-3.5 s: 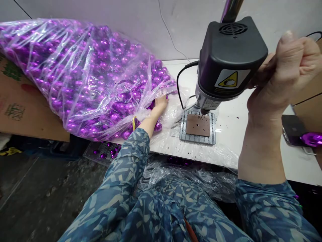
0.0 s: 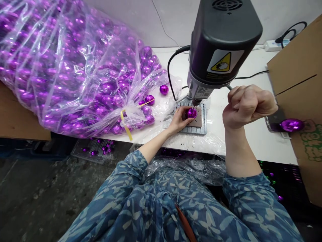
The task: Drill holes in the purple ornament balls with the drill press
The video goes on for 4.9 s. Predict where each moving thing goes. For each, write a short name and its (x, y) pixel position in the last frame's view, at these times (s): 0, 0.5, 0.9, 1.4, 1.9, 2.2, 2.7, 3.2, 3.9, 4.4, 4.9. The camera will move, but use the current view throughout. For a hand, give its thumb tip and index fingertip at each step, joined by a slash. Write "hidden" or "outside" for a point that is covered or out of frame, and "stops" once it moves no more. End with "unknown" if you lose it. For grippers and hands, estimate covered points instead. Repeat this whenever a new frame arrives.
purple ornament ball: (191, 113) (191, 113) (191, 113) (183, 157) hidden hidden hidden hidden hidden hidden hidden
purple ornament ball: (164, 89) (164, 89) (164, 89) (164, 89) (164, 89) (164, 89) (184, 113) (191, 113) stops
drill press feed lever: (231, 89) (229, 91) (233, 88) (247, 68) (247, 66) (247, 67) (245, 71) (246, 72) (238, 82) (233, 88) (230, 90)
left hand: (195, 119)/(191, 109) (195, 119)/(191, 109) (195, 118)/(190, 109) (189, 165)/(187, 154) (166, 92)/(165, 89) (169, 91)/(164, 87) (186, 117)/(182, 108) (191, 119)/(189, 107) (195, 119)/(190, 109) stops
right hand: (247, 92)/(241, 106) (238, 102)/(234, 109) (255, 81)/(246, 101) (281, 16)/(266, 58) (282, 20)/(268, 60) (291, 17)/(268, 60) (302, 23)/(271, 56) (288, 21)/(268, 55) (284, 49)/(256, 80) (256, 81)/(248, 101) (244, 96)/(240, 109)

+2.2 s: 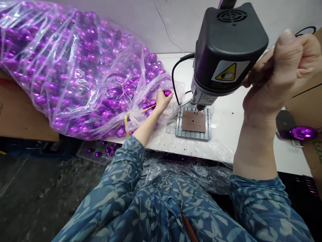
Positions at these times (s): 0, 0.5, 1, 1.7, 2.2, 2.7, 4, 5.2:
purple ornament ball: (168, 94) (188, 118) (194, 118) (196, 119) (196, 119) (195, 119) hidden hidden
purple ornament ball: (153, 104) (153, 104) (153, 104) (153, 104) (153, 104) (153, 104) (153, 104) (170, 111)
drill press feed lever: (253, 77) (250, 80) (251, 81) (243, 90) (238, 96) (235, 98) (251, 76) (253, 79)
left hand: (172, 96)/(168, 92) (189, 122)/(186, 112) (194, 124)/(192, 112) (198, 124)/(194, 114) (198, 124)/(193, 114) (199, 124)/(194, 114) (174, 129)/(175, 128) (174, 109)/(171, 107)
right hand: (299, 31)/(275, 69) (310, 37)/(278, 65) (295, 34)/(274, 64) (291, 60)/(262, 88) (263, 90)/(255, 109) (250, 104)/(246, 117) (292, 31)/(273, 66) (296, 32)/(275, 67)

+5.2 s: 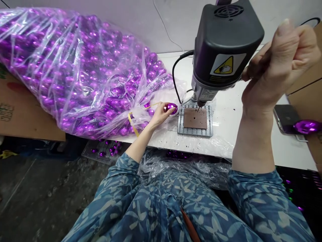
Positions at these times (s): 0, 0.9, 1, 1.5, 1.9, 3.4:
purple ornament ball: (171, 109) (189, 112) (192, 113) (196, 115) stops
drill press feed lever: (252, 71) (251, 74) (250, 74) (249, 75) (249, 76) (234, 92)
left hand: (175, 107)/(172, 105) (192, 117)/(187, 108) (193, 117)/(189, 109) (198, 121)/(197, 111) stops
right hand: (289, 22)/(273, 59) (290, 24)/(271, 59) (289, 25)/(270, 59) (289, 25)/(271, 56) (305, 27)/(275, 59) (244, 102)/(238, 112)

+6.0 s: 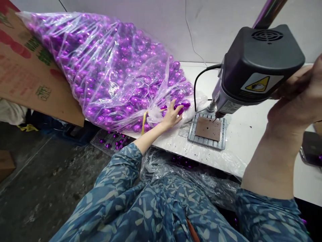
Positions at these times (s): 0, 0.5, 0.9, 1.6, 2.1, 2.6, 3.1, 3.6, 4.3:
purple ornament ball: (179, 110) (188, 122) (193, 127) (198, 120) (205, 121) (208, 125) (207, 123) (208, 126) (208, 126)
drill press feed lever: hidden (284, 93) (281, 94) (280, 96) (279, 98) (280, 97) (280, 97) (280, 98) (267, 107)
left hand: (180, 115)/(183, 107) (184, 115)/(188, 117) (190, 120)/(191, 121) (201, 120)/(195, 115) (206, 125)/(202, 116) (208, 131)/(208, 119) (207, 128)/(207, 117) (212, 133)/(210, 121) (212, 131)/(209, 121)

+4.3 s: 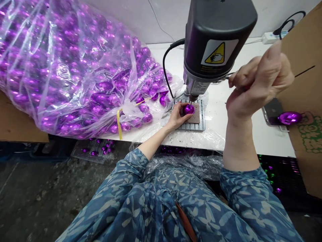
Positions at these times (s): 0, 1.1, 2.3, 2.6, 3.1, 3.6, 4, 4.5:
purple ornament ball: (164, 100) (164, 100) (164, 100) (165, 98) (176, 104) (185, 106) (189, 110) (189, 110)
drill press feed lever: (231, 79) (226, 84) (242, 62) (241, 61) (241, 63) (242, 64) (242, 65) (235, 74)
left hand: (193, 114)/(189, 105) (193, 114)/(189, 105) (161, 107)/(164, 105) (167, 97)/(166, 95) (174, 101)/(175, 97) (187, 110)/(185, 101) (191, 116)/(190, 104) (192, 116)/(190, 104)
right hand: (278, 48)/(248, 82) (236, 96)/(230, 108) outside/(263, 48) outside/(263, 46) (285, 1)/(263, 45) (286, 2)/(263, 47) (303, 7)/(266, 47) (285, 29)/(256, 65)

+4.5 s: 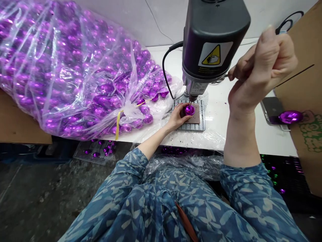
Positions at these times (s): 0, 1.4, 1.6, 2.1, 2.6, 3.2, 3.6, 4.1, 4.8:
purple ornament ball: (189, 110) (190, 111) (189, 110) (181, 155) hidden hidden hidden hidden hidden
purple ornament ball: (155, 97) (155, 97) (155, 97) (155, 97) (154, 95) (169, 104) (183, 107) (188, 108) (189, 110)
drill press feed lever: (231, 74) (222, 86) (229, 78) (232, 72) (233, 71) (232, 72) (233, 73) (235, 70) (230, 77)
left hand: (192, 116)/(190, 105) (192, 116)/(190, 105) (192, 116)/(189, 104) (183, 165)/(184, 153) (160, 97)/(159, 93) (170, 103)/(169, 100) (185, 109)/(182, 102) (190, 114)/(186, 104) (192, 116)/(188, 105)
right hand: (276, 31)/(252, 65) (232, 96)/(227, 106) (253, 64)/(240, 90) (271, 29)/(254, 62) (273, 25)/(253, 62) (275, 19)/(254, 62) (274, 33)/(256, 64) (274, 21)/(256, 58) (267, 41)/(250, 73)

